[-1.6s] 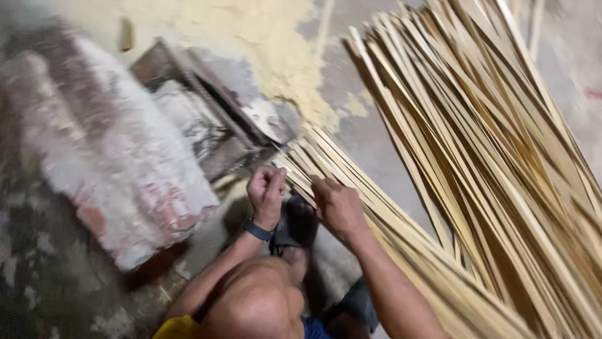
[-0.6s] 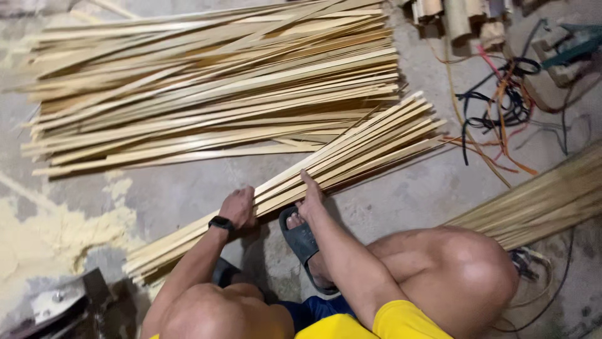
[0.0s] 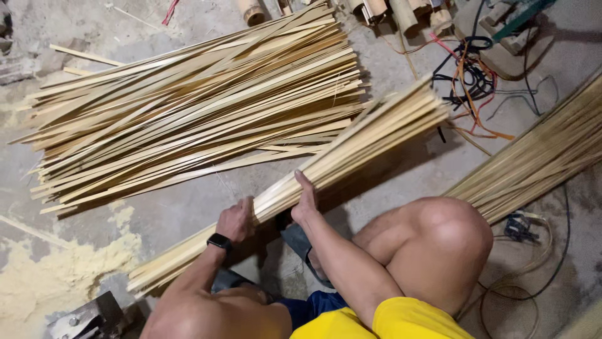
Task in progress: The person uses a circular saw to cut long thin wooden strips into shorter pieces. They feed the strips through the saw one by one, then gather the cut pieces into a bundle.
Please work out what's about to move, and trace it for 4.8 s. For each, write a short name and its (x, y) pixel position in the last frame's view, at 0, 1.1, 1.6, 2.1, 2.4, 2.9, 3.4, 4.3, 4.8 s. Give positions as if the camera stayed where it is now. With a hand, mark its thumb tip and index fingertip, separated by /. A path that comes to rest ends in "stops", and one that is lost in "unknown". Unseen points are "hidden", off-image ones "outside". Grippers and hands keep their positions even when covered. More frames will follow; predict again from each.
bundle of bamboo strips: (287, 191) (292, 199) (113, 247) (84, 249) (141, 234) outside (575, 169) (533, 146) hidden
left hand: (253, 223)/(251, 202) (255, 230)/(260, 209) (201, 207)/(177, 165) (178, 206)/(153, 197) (207, 189)/(199, 168) (369, 205)/(390, 138) (243, 204)/(242, 182) (218, 234)/(216, 211) (214, 195)/(202, 192)
right hand: (297, 171)/(294, 173) (306, 184)/(305, 182) (143, 193)/(138, 135) (91, 255)/(95, 234) (143, 227)/(138, 176) outside (550, 167)/(555, 173) (370, 120)/(373, 109) (227, 158)/(208, 124)

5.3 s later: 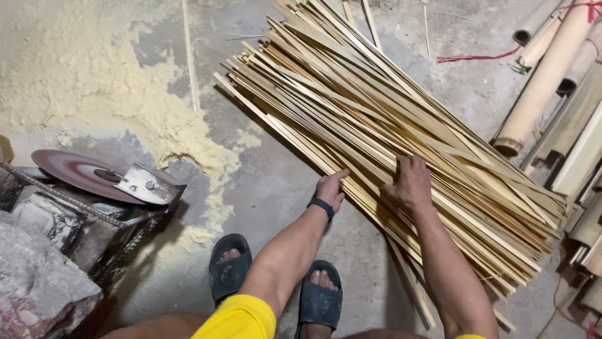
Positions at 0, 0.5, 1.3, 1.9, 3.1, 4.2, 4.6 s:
bundle of bamboo strips: hidden (365, 182) (314, 177) (311, 190) (332, 197) (195, 300) outside
left hand: (346, 170)/(339, 176) (356, 158)/(340, 167) (321, 178)/(319, 176) (309, 183)/(308, 182) (336, 196)/(344, 182) (227, 315)/(226, 283) outside
right hand: (384, 189)/(401, 158) (390, 181)/(396, 152) (400, 168)/(413, 142) (344, 185)/(355, 191) (366, 189)/(372, 157) (346, 200)/(375, 168) outside/(161, 302)

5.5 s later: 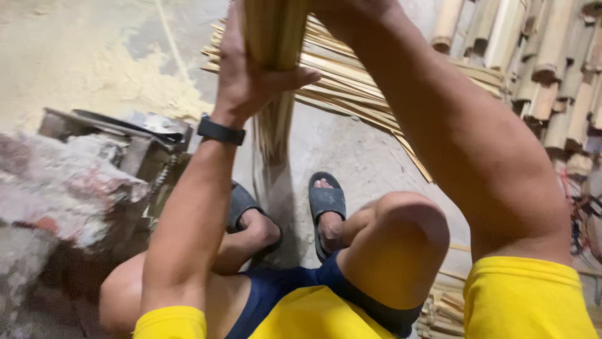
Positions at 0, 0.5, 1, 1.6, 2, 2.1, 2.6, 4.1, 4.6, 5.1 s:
bundle of bamboo strips: (273, 42) (265, 26) (330, 61) (276, 165) (251, 155) (245, 155) (255, 169) (246, 177) (244, 177) (233, 172)
long thin bamboo strip: hidden hidden hidden (240, 148) (210, 127) (203, 127) (201, 140) (233, 121) (234, 103) (234, 103)
left hand: (320, 74)/(279, 9) (313, 76)/(273, 29) (340, 132)/(305, 64) (222, 137)/(229, 131) (213, 136)/(220, 121) (213, 141)/(219, 125) (218, 154)/(223, 149) (208, 164)/(214, 163) (206, 163)/(213, 161) (192, 159)/(202, 153)

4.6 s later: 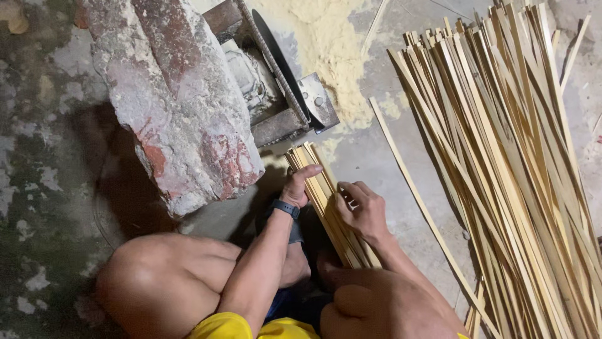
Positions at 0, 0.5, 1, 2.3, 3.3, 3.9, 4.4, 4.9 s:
left hand: (315, 169)/(320, 167) (310, 163)/(321, 159) (312, 160)/(316, 158) (314, 163)/(322, 161) (309, 167)/(320, 157) (301, 169)/(310, 159) (310, 165)/(314, 158) (313, 165)/(316, 161)
right hand: (339, 197)/(341, 184) (339, 163)/(337, 150) (344, 168)/(345, 154) (345, 176)/(344, 169) (349, 182)/(349, 173) (367, 185)/(367, 174) (335, 176)/(331, 143) (345, 191)/(345, 179)

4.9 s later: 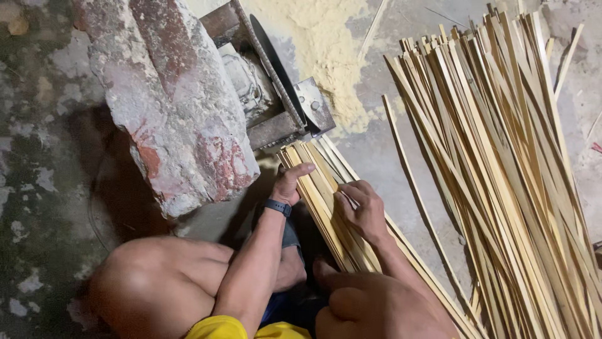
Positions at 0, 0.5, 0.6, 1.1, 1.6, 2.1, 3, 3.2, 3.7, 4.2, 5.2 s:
thin bamboo strip: (343, 196) (340, 168) (341, 170) hidden hidden hidden hidden hidden hidden hidden hidden
thin bamboo strip: hidden hidden hidden (345, 197) (339, 166) hidden hidden hidden hidden hidden hidden
thin bamboo strip: hidden hidden hidden hidden hidden hidden hidden (336, 199) (343, 171) (355, 188) hidden
right hand: (341, 195)/(341, 183) (324, 160)/(324, 145) (325, 165)/(327, 149) (339, 189)/(337, 182) (325, 159)/(324, 145) (339, 190)/(340, 180) (340, 190)/(338, 185) (332, 193)/(334, 190) (337, 173)/(330, 153) (342, 181)/(344, 167) (326, 157)/(324, 146)

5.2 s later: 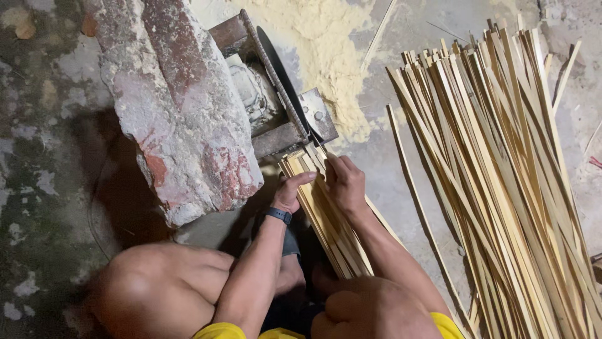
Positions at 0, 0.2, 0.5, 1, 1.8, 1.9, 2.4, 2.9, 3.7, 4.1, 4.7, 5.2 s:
left hand: (311, 176)/(314, 171) (303, 181)/(306, 167) (300, 183)/(305, 166) (307, 179)/(308, 168) (315, 172)/(317, 168) (315, 173)/(317, 169) (312, 176)/(314, 173) (318, 177)/(319, 170) (314, 174)/(316, 168) (319, 175)/(319, 170) (311, 177)/(314, 170) (321, 172)/(321, 168)
right hand: (329, 166)/(327, 155) (333, 169)/(331, 162) (354, 185)/(357, 178) (356, 195)/(359, 188) (339, 182)/(337, 162) (347, 192)/(347, 175) (331, 179)/(329, 161) (340, 203)/(344, 191) (326, 171)/(326, 151) (345, 200)/(345, 187) (324, 166)/(325, 152) (340, 199)/(339, 189)

